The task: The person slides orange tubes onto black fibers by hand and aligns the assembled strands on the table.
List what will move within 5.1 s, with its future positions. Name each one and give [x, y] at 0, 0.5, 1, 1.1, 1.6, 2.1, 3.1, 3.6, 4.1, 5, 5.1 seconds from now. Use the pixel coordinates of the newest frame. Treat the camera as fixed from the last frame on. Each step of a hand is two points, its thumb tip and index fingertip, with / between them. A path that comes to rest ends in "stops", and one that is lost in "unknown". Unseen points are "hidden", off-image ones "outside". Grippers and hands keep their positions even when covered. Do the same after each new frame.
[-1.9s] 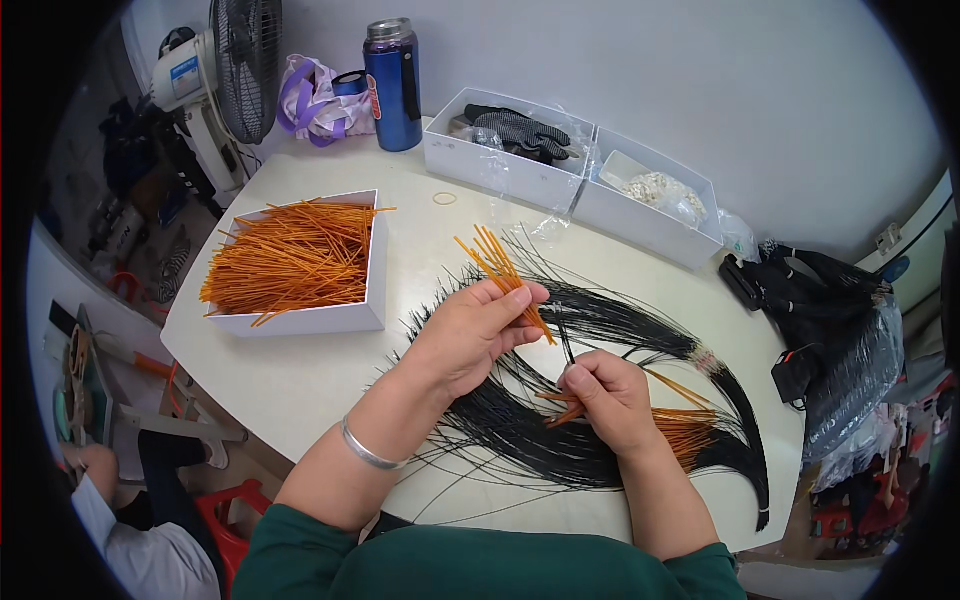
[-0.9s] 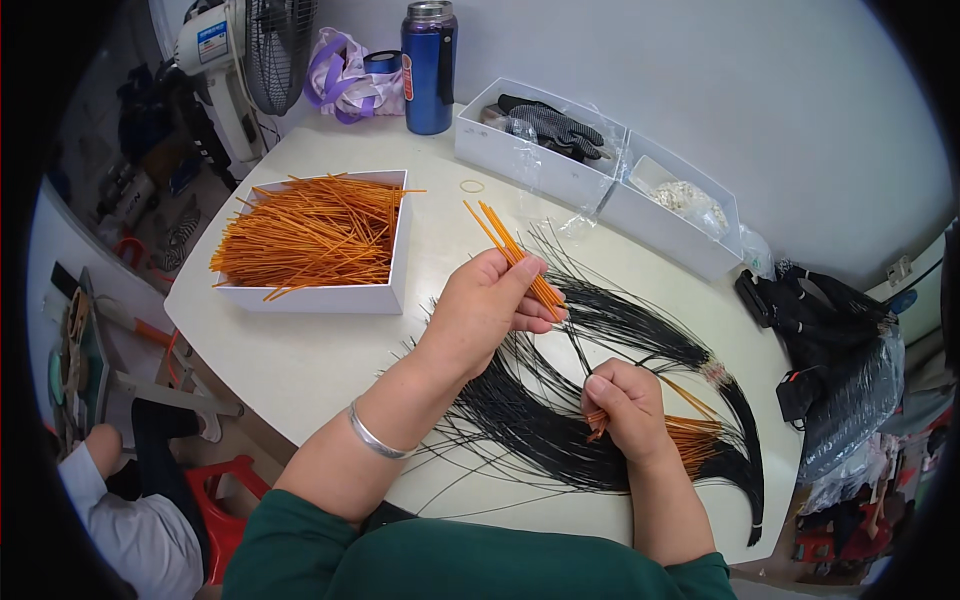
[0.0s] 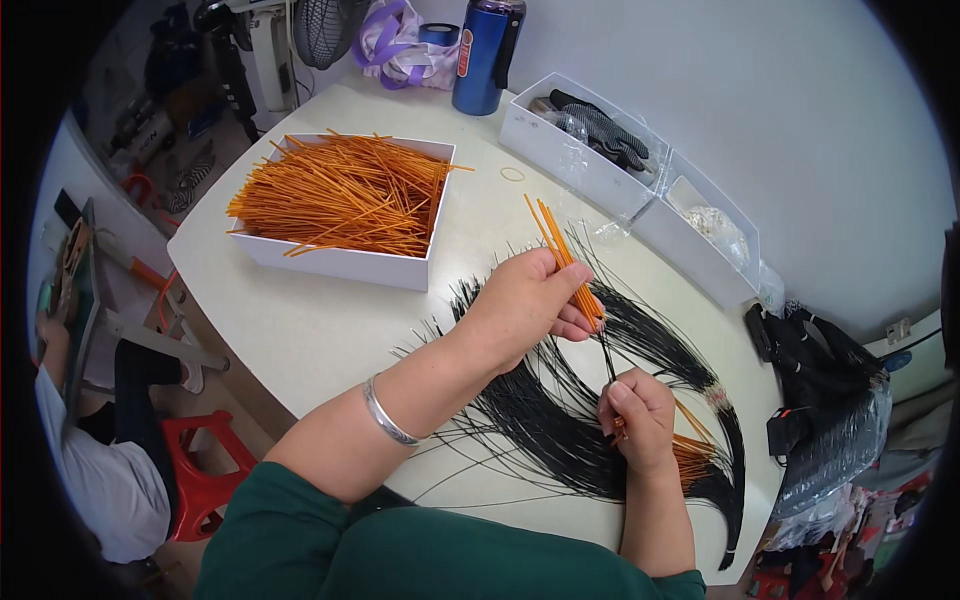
right hand: [613, 388]/[605, 406] [616, 388]/[607, 406] [622, 379]/[610, 397] [623, 378]/[611, 395] [625, 373]/[611, 392] [630, 372]/[615, 392] stops

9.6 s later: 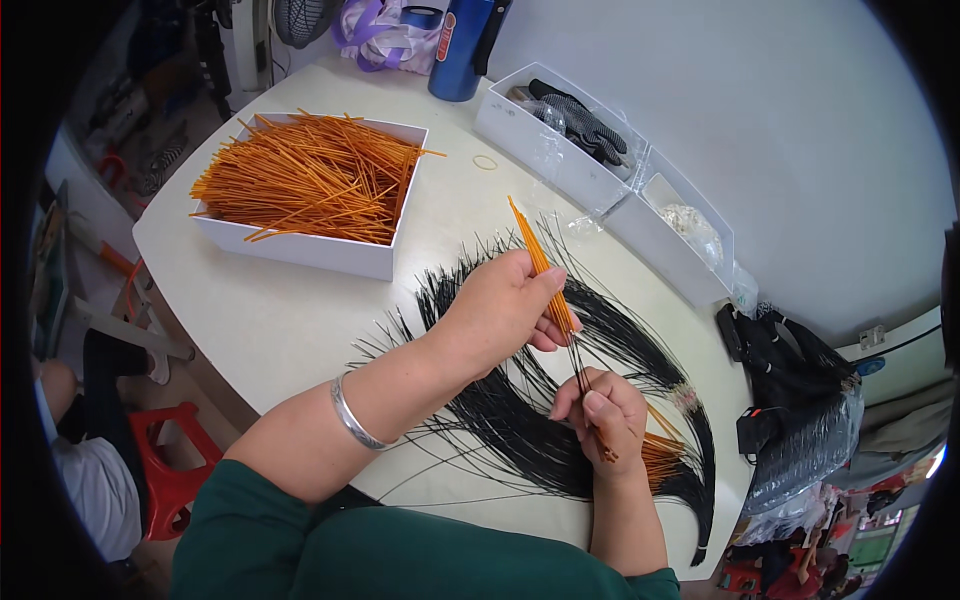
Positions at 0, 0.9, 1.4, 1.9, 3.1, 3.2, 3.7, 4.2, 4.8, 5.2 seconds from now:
small bunch of black fibers with orange sleeves: [586, 388] [581, 395] [583, 393] [581, 396] [581, 393] [582, 392] [577, 383] [567, 383] [576, 382] [588, 382]
right hand: [590, 399]/[585, 414] [586, 399]/[584, 420] [589, 398]/[587, 419] [585, 402]/[582, 420] [585, 401]/[581, 418] [586, 399]/[580, 416] [582, 383]/[574, 401] [570, 389]/[563, 403] [577, 385]/[570, 402] [595, 380]/[585, 400]

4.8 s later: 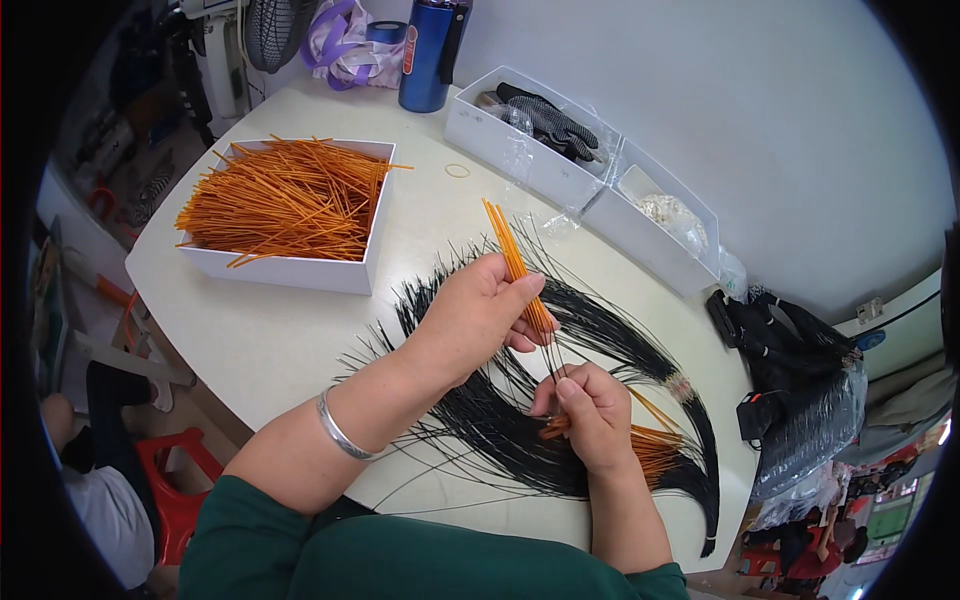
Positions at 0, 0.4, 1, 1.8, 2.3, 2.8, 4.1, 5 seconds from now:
bunch of orange tubes: [521, 270] [513, 268] [524, 266] [524, 273] [528, 271] [534, 274] [535, 292] [551, 317]
small bunch of black fibers with orange sleeves: [559, 381] [572, 380] [570, 373] [570, 385] [574, 384] [570, 376] [589, 376] [575, 376]
single orange tube: hidden hidden hidden [523, 239] [529, 238] [535, 246] [541, 250] [582, 316]
left hand: [537, 274]/[537, 289] [530, 266]/[532, 283] [538, 272]/[540, 288] [542, 279]/[535, 302] [545, 278]/[538, 301] [550, 285]/[542, 304] [538, 282]/[552, 303] [563, 336]/[563, 332]
right hand: [561, 384]/[556, 402] [578, 378]/[571, 398] [568, 378]/[552, 386] [573, 392]/[569, 409] [581, 389]/[575, 403] [579, 361]/[569, 370] [603, 348]/[582, 347] [595, 342]/[563, 345]

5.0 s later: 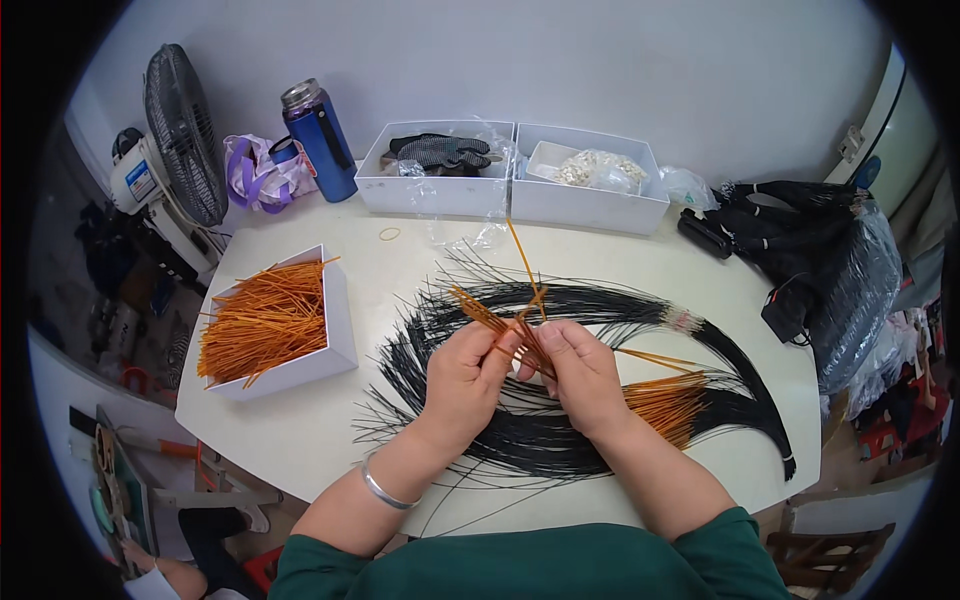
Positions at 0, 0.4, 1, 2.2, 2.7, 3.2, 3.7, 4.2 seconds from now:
bunch of orange tubes: [499, 322] [484, 323] [481, 327] [481, 318] [490, 324] [476, 332] [483, 331] [483, 339]
small bunch of black fibers with orange sleeves: [546, 364] [553, 351] [540, 358] [528, 370] [536, 371] [533, 379] stops
single orange tube: [526, 309] [479, 291] [499, 304] [511, 307] [425, 268] [487, 311] [454, 294] [447, 313]
left hand: [513, 335]/[519, 330] [496, 327]/[515, 327] [503, 337]/[508, 331] [515, 336]/[520, 337] [438, 282]/[468, 284] [510, 326]/[517, 320] [461, 307]/[452, 279] [464, 318]/[463, 298]
right hand: [550, 327]/[527, 341] [563, 323]/[550, 335] [556, 330]/[543, 337] [534, 348]/[530, 352] [539, 350]/[537, 362] [532, 360]/[531, 375] stops

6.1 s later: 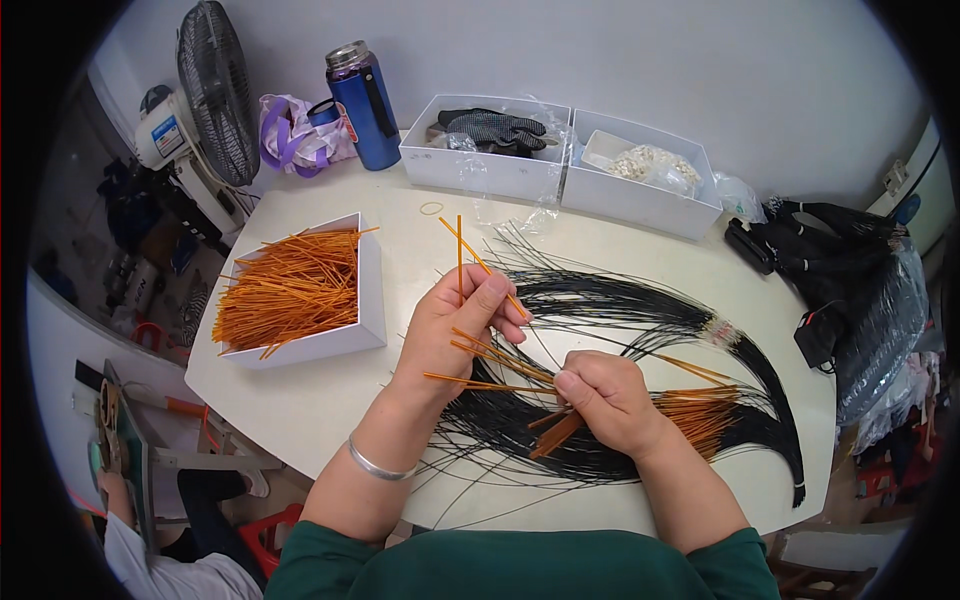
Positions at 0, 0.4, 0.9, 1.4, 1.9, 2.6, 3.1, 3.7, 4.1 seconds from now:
bunch of orange tubes: [502, 357] [508, 353] [510, 310] [593, 266] [580, 269] [529, 153] [608, 170] [647, 196] [694, 225]
small bunch of black fibers with orange sleeves: [567, 394] [569, 391] [563, 364] [614, 328] [600, 331] [600, 292] [647, 277] [669, 278] [694, 279]
single orange tube: [459, 256] [472, 261] [553, 301] [394, 224] hidden hidden hidden hidden hidden
left hand: [497, 273]/[505, 289] [507, 280]/[516, 295] [553, 320]/[561, 330] [381, 248]/[378, 245] [516, 409]/[467, 270] [545, 145]/[576, 165] [626, 169]/[657, 192] [672, 190]/[689, 203] [715, 241]/[737, 263]
right hand: [558, 379]/[564, 398] [563, 373]/[566, 393] [567, 354]/[555, 362] [618, 315]/[601, 339] [609, 320]/[588, 340] [597, 333]/[607, 298] [668, 316]/[641, 315] [676, 317]/[658, 320] [704, 312]/[674, 320]

